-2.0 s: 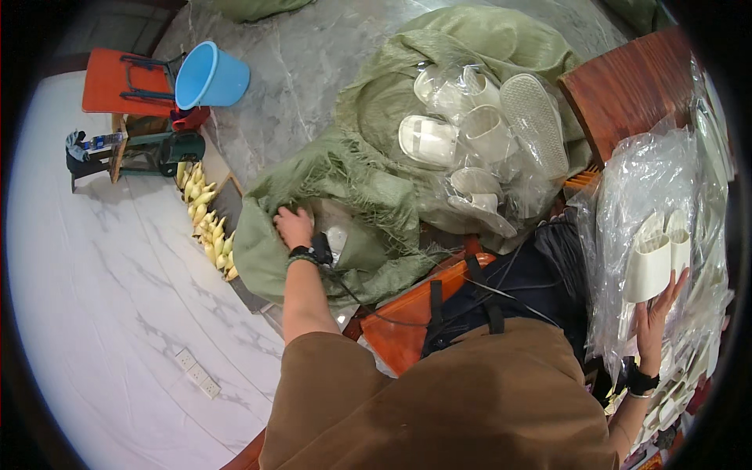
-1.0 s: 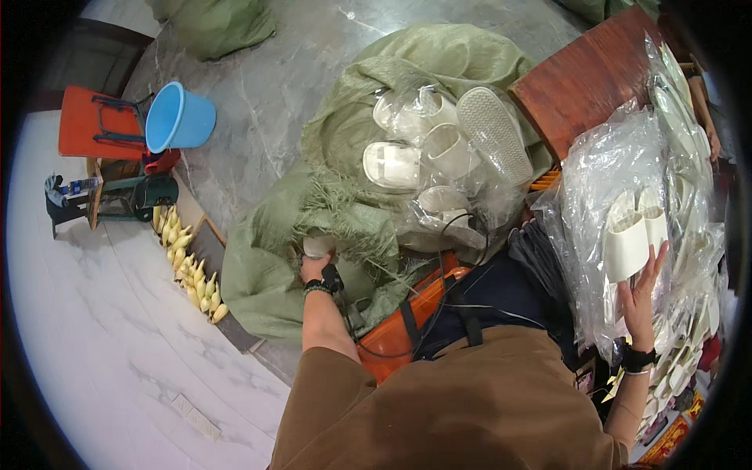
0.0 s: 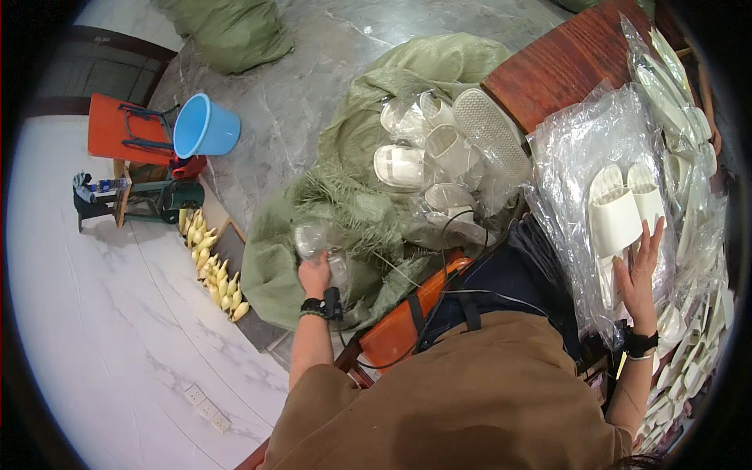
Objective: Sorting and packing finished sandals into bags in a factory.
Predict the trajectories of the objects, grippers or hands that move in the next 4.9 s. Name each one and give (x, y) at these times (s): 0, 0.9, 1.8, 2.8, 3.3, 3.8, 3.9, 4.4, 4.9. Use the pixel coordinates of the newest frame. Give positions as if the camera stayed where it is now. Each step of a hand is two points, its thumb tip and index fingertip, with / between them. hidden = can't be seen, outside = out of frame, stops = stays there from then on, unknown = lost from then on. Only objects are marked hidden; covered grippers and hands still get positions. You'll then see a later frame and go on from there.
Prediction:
green woven sack: (323, 247) (323, 247) (323, 247) (323, 247) (323, 247) (323, 247) (323, 247) (307, 253) (320, 243)
bundle of white sandals in clear plastic bags: (320, 249) (209, 300) hidden hidden hidden hidden hidden hidden hidden
left hand: (326, 253)/(318, 258) (112, 226)/(116, 203) (432, 200)/(446, 165) (286, 206)/(303, 215) (213, 331)/(217, 330) (371, 259)/(369, 254) (380, 252)/(378, 250) (251, 280)/(244, 274) (291, 273)/(293, 276)
right hand: (622, 259)/(647, 220) (608, 252)/(636, 212) (640, 237)/(585, 177) unknown

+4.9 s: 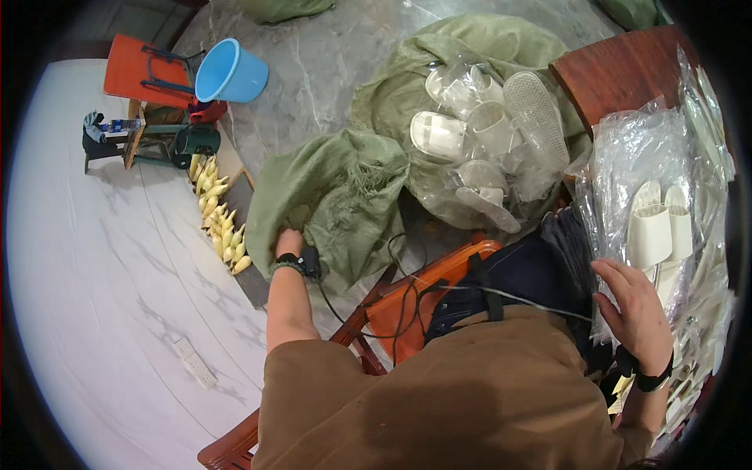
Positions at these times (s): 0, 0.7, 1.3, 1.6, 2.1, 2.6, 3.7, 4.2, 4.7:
green woven sack: (329, 206) (328, 204) (346, 199) (345, 206) (393, 233) (438, 348) hidden hidden hidden
white sandals in clear plastic bags: hidden hidden hidden hidden (314, 171) (446, 255) hidden hidden hidden
left hand: (294, 235)/(295, 238) (298, 216)/(297, 216) (317, 212)/(311, 207) (312, 225)/(309, 219) (299, 193)/(298, 190) (376, 234)/(355, 215) (325, 217)/(314, 213) (383, 161)/(372, 142) (265, 142)/(252, 119)
right hand: (604, 299)/(603, 266) (593, 309)/(595, 276) (577, 317)/(583, 292) (595, 323)/(603, 311) (620, 308)/(623, 281) (465, 285)/(441, 145) unknown

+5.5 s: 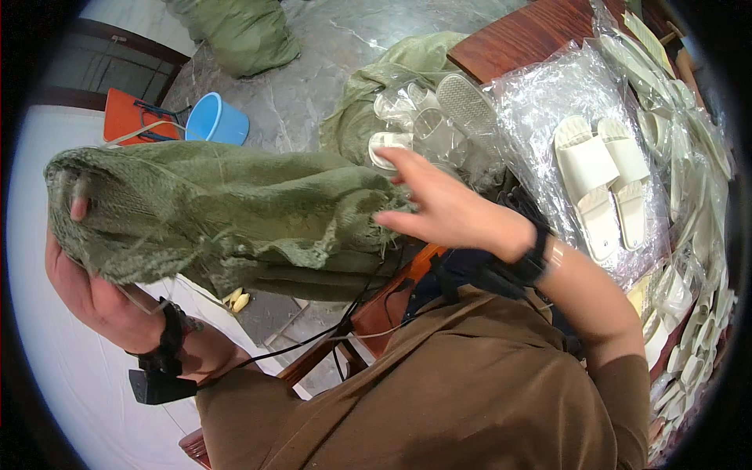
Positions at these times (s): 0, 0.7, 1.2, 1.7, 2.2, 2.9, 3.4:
green woven sack: (229, 217) (287, 219) (304, 205) (335, 209) (347, 196) (307, 191) (360, 175)
left hand: (93, 222)/(100, 171) (162, 253)/(155, 236) (332, 199)/(328, 181) (323, 315)/(327, 309) (293, 233)/(279, 220) (270, 135)/(291, 123) (295, 261)/(310, 269)
right hand: (384, 218)/(381, 149) (368, 131)/(363, 141) (358, 107)/(345, 115) (372, 88)/(358, 89) (362, 93)/(351, 99) (326, 175)/(312, 149) (412, 109)/(406, 109)

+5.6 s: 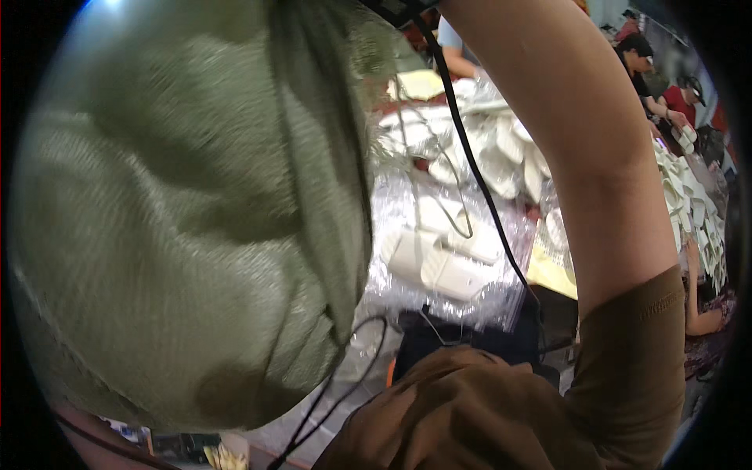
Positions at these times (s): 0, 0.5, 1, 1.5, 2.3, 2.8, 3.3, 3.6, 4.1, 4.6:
green woven sack: (194, 217) (362, 128) (395, 134) (401, 148) (452, 68) (423, 79) (451, 102) (445, 135) (423, 83) (415, 65)
left hand: (44, 114)/(63, 105) (224, 20)/(239, 27) (218, 155)/(222, 158) (243, 150)/(259, 158) outside outside outside (350, 61)/(347, 41) outside (319, 32)/(340, 46)

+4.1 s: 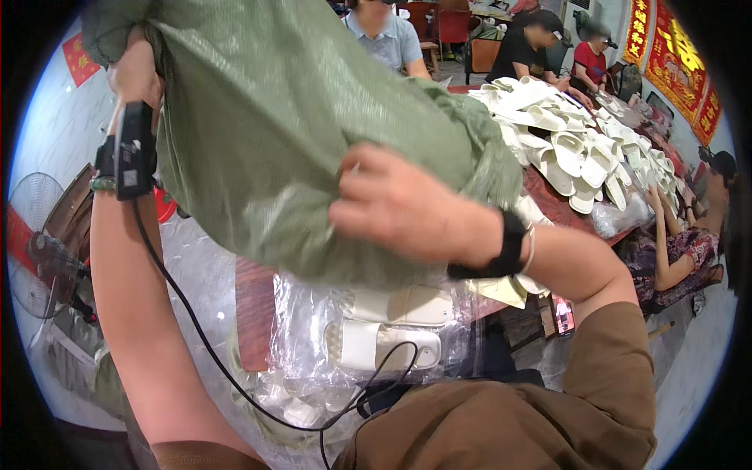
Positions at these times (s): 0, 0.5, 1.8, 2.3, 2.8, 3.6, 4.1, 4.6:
green woven sack: (305, 147) (290, 132) (278, 182) (270, 190) (274, 189) (266, 206) (230, 178) (220, 232)
left hand: (132, 22)/(145, 25) (182, 121)/(211, 126) (223, 248)/(227, 244) (222, 269)/(223, 278) (224, 274)/(218, 276) (225, 277)/(223, 281) (240, 258)/(238, 261) (212, 288)/(222, 287)
right hand: (362, 228)/(353, 217) (295, 13)/outside (374, 170)/(367, 133) (377, 244)/(346, 198) (386, 197)/(370, 178) (390, 132)/(387, 139) (181, 195)/(178, 183) (215, 265)/(213, 258)

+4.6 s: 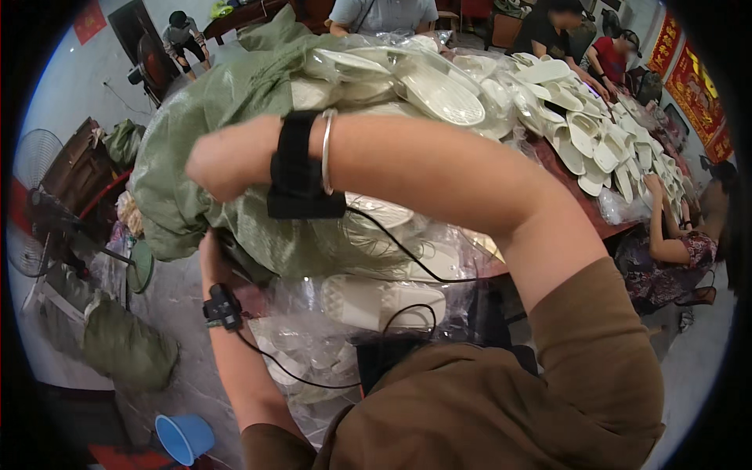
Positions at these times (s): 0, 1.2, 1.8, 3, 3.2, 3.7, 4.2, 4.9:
green woven sack: (229, 164) (245, 128) (245, 135) (301, 153) stops
left hand: (212, 225)/(224, 224) (220, 235)/(212, 199) (242, 240)/(247, 228) (373, 245)/(328, 194) (316, 234)/(303, 200) (251, 267)/(244, 248) (325, 296)/(340, 280) (332, 300)/(348, 291)
right hand: (222, 190)/(219, 183) (440, 214)/(419, 171) (456, 219)/(428, 181) (524, 373)/(517, 362) (530, 374)/(526, 356) (535, 423)/(526, 418) (519, 406)/(517, 399) (541, 321)/(555, 306)

